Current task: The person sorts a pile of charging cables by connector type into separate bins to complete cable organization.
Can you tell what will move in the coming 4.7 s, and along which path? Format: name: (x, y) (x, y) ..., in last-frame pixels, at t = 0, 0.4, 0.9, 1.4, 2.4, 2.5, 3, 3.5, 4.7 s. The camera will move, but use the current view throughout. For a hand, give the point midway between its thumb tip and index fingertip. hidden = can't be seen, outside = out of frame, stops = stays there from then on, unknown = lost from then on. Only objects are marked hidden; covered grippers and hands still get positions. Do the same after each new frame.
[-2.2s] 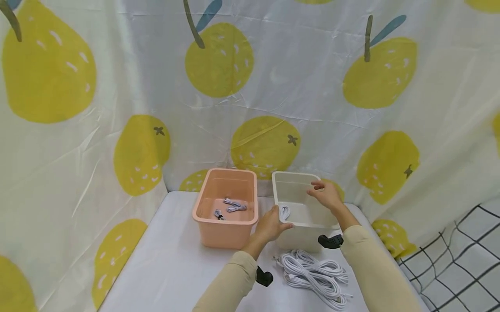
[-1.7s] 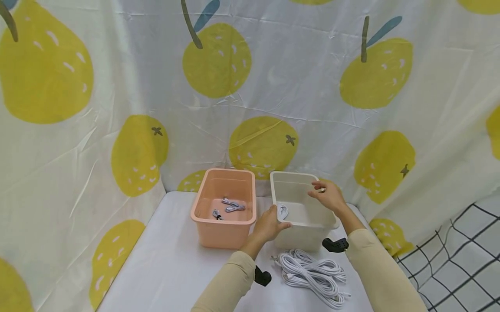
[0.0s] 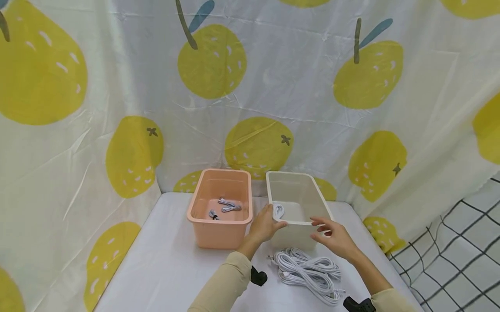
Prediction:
coiled white charging cable: (300, 270) (300, 270) (300, 270) (301, 271) (303, 260) (307, 255) (315, 228) (317, 218) (310, 204)
right hand: (316, 228) (309, 251) (307, 264) (304, 277) (313, 265) (317, 260) (325, 236) (327, 226) (322, 210)

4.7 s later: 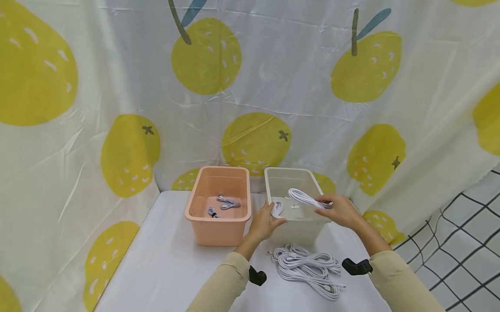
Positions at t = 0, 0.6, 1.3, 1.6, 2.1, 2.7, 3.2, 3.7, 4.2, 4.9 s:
coiled white charging cable: (309, 200) (302, 183) (292, 208) stops
right hand: (321, 206) (312, 189) (310, 182) (309, 183) (311, 182) (316, 191) (316, 199) (315, 210) (311, 237) (311, 264)

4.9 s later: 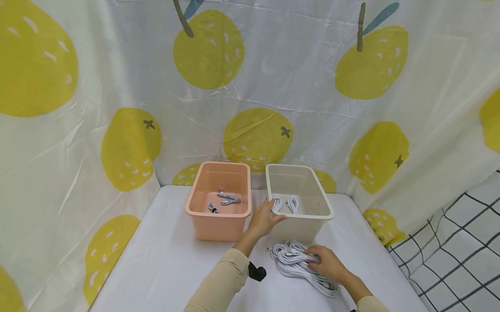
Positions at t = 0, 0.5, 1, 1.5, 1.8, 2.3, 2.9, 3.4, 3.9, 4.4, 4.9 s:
coiled white charging cable: (309, 257) (303, 257) (302, 249) (310, 221) (306, 198) (296, 180) (296, 170) (286, 203) stops
right hand: (311, 261) (311, 259) (315, 252) (323, 228) (320, 205) (309, 185) (308, 177) (304, 178) (304, 182) (304, 183) (310, 189)

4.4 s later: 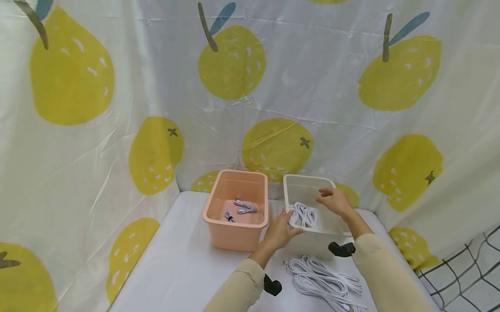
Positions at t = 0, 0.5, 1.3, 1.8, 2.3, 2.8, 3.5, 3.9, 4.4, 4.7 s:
long coiled white charging cable: (327, 291) (327, 291) (327, 291) (327, 291) (327, 291) (327, 291) (324, 290) (324, 290) (328, 278) (329, 272)
right hand: (323, 195) (329, 201) (333, 215) (335, 230) (332, 247) (327, 282) (326, 294) (327, 294) (337, 283) (339, 278)

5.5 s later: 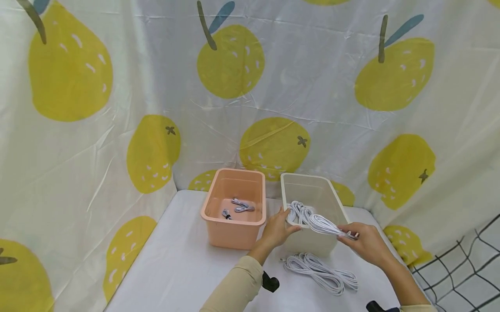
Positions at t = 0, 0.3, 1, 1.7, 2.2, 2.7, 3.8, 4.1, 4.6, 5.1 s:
long coiled white charging cable: (332, 229) (330, 209) (324, 194) (323, 184) (314, 214) stops
right hand: (344, 234) (340, 213) (330, 197) (330, 185) (335, 187) (332, 186) (331, 192) (332, 196) (332, 204) (334, 222)

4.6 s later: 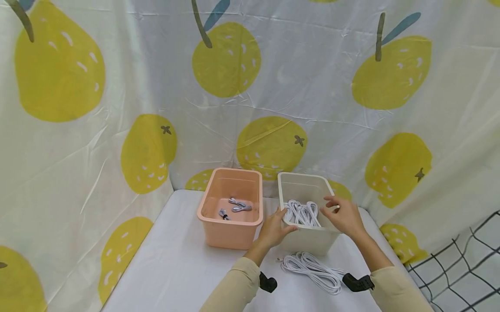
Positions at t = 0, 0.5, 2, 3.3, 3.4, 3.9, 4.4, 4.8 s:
long coiled white charging cable: (312, 272) (312, 272) (312, 272) (310, 265) (311, 264) (319, 258) (327, 245) (331, 228)
right hand: (329, 204) (331, 222) (318, 278) (324, 273) (324, 272) (333, 265) (344, 253) (347, 237)

